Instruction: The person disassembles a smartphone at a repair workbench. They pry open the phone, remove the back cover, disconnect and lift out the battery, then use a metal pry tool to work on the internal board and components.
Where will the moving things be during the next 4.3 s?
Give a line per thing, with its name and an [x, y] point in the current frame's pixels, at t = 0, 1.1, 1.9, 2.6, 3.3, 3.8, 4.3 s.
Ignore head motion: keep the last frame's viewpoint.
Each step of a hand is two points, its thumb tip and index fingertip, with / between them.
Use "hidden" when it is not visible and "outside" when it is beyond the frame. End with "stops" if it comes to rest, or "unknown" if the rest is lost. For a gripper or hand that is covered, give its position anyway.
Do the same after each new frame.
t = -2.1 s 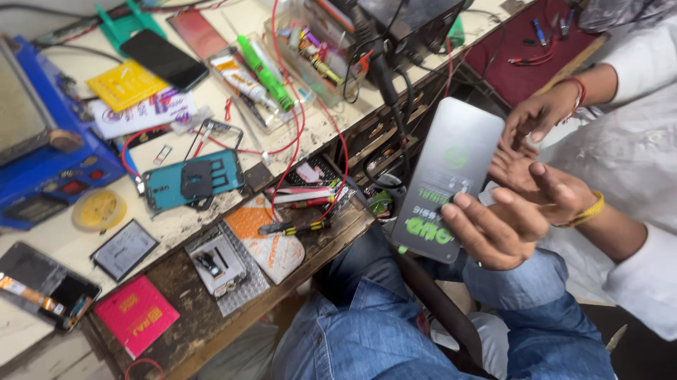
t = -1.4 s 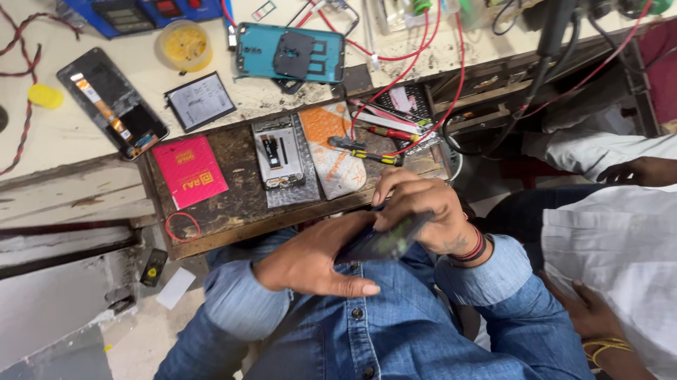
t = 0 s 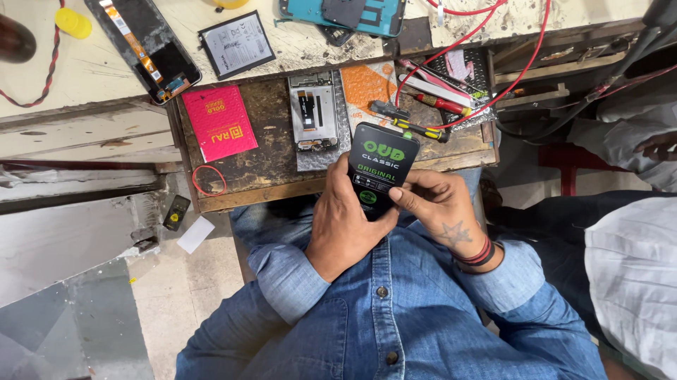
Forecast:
black smartphone with exposed battery: [379, 169] [376, 174] [370, 197] [373, 198] [375, 199] [379, 204] [380, 204]
left hand: [395, 206]/[349, 149] [395, 210]/[344, 157] [360, 209]/[393, 193] [349, 201]/[399, 201] [360, 203]/[397, 214] [363, 209]/[404, 210] [361, 208]/[399, 221]
right hand: [396, 194]/[391, 181] [404, 194]/[393, 185] [403, 203]/[391, 190] [407, 189]/[410, 178] [400, 191]/[403, 177] [403, 187]/[406, 172] [394, 197]/[399, 182]

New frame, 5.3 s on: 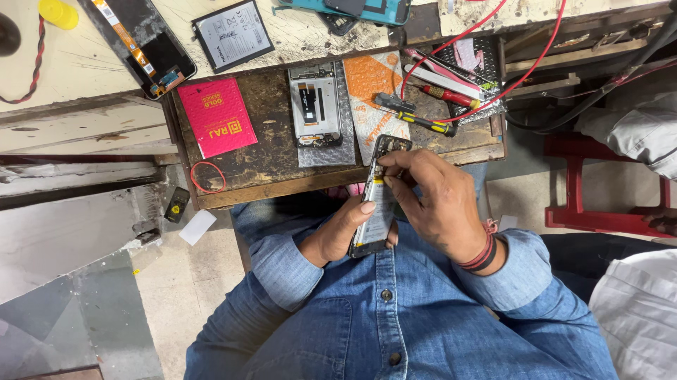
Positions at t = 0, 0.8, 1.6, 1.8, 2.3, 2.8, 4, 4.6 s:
black smartphone with exposed battery: [378, 197] [290, 213] [310, 213] [315, 210] [332, 194] [366, 200] [371, 203] [350, 188]
silver phone frame with black flex cable: [315, 106] [313, 104] [407, 74] outside outside stops
left hand: [367, 203]/[396, 215] [272, 218]/[307, 183] [289, 218]/[334, 189] [294, 211]/[347, 194] [306, 197]/[353, 175] [346, 208]/[379, 188] [357, 213]/[386, 190] [327, 205]/[337, 186]
right hand: [391, 179]/[389, 160] [325, 157]/[317, 128] [459, 119]/[452, 115] outside outside [375, 199]/[376, 194] [380, 195]/[385, 192] [363, 202]/[358, 180]

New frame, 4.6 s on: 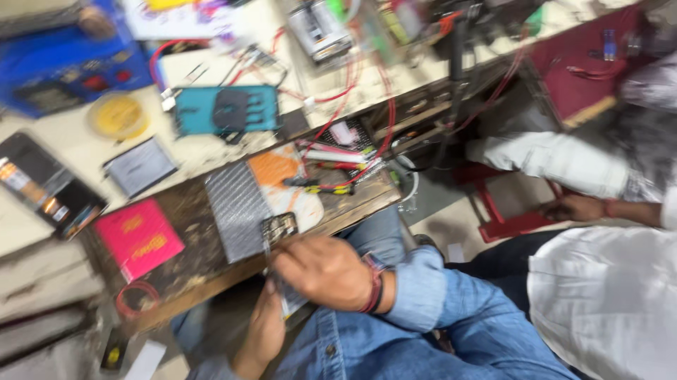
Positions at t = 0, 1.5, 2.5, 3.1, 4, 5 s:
small round fingerprint sensor with flex cable: hidden [281, 240] [292, 245] [289, 246] [290, 245] [272, 112]
left hand: [272, 288]/[278, 267] [256, 276]/[295, 248] [267, 280]/[304, 254] [272, 279]/[307, 257] [276, 278]/[303, 255] [253, 279]/[284, 250]
right hand: [289, 271]/[277, 253] [312, 224]/[309, 217] [302, 256]/[298, 246] [294, 256]/[294, 239] [295, 252]/[297, 242] [280, 110]/[280, 101]

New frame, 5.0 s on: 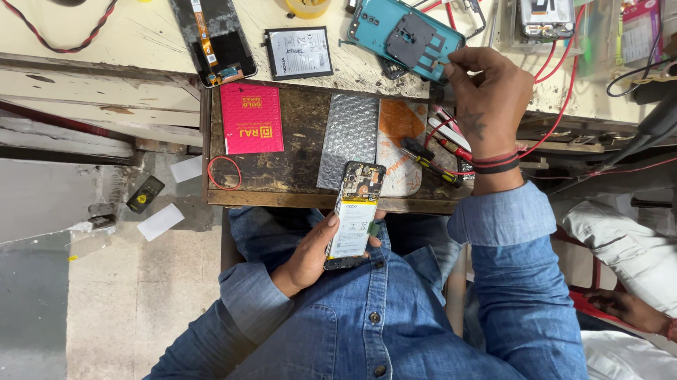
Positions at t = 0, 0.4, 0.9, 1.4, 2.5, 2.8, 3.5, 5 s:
black smartphone with exposed battery: [354, 215] [355, 216] [332, 220] [316, 223] [377, 225] [378, 213] [383, 201] [369, 260]
small round fingerprint sensor with flex cable: [441, 63] [345, 62] [274, 37] [232, 42] stops
left hand: [335, 214]/[370, 202] [334, 216]/[371, 204] [310, 220]/[347, 207] [291, 223]/[333, 209] [354, 229]/[378, 211] [356, 219]/[381, 209] [362, 207]/[389, 199] [377, 252]/[395, 231]
right hand: [448, 66]/[455, 56] [354, 65]/[356, 53] [280, 38]/[282, 24] [254, 32]/[250, 16] [398, 224]/[403, 217] [398, 213]/[401, 202] [404, 190]/[405, 179] [422, 262]/[428, 246]

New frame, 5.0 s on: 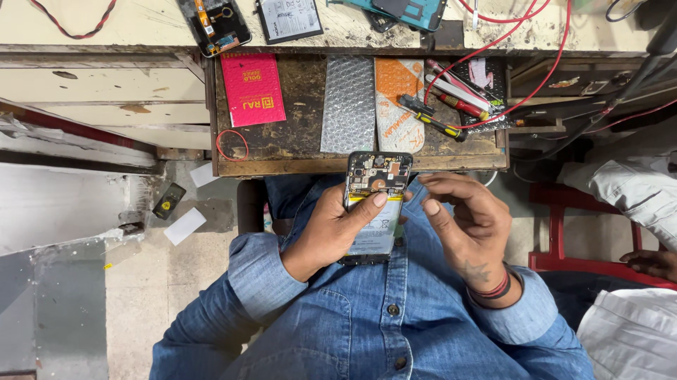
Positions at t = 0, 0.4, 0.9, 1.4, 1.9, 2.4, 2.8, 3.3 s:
black smartphone with exposed battery: [374, 208] [374, 204] [378, 200] [362, 195] [361, 197] [361, 195] [367, 194] [378, 198]
long metal tweezers: [465, 83] [465, 83] [465, 83] [465, 83] [480, 84] [495, 86] [582, 140] [499, 169]
left hand: [381, 197]/[398, 178] [382, 195]/[396, 185] [384, 193]/[393, 182] [365, 182]/[378, 164] [363, 184]/[379, 171] [363, 183]/[379, 167] [369, 183]/[386, 168] [382, 189]/[398, 179]
right hand: [428, 204]/[432, 187] [418, 203]/[421, 193] [402, 209]/[394, 195] [481, 101]/[482, 97] [484, 91]/[488, 96] [526, 103]/[514, 95] [542, 156]/[543, 145] [442, 164]/[453, 156]

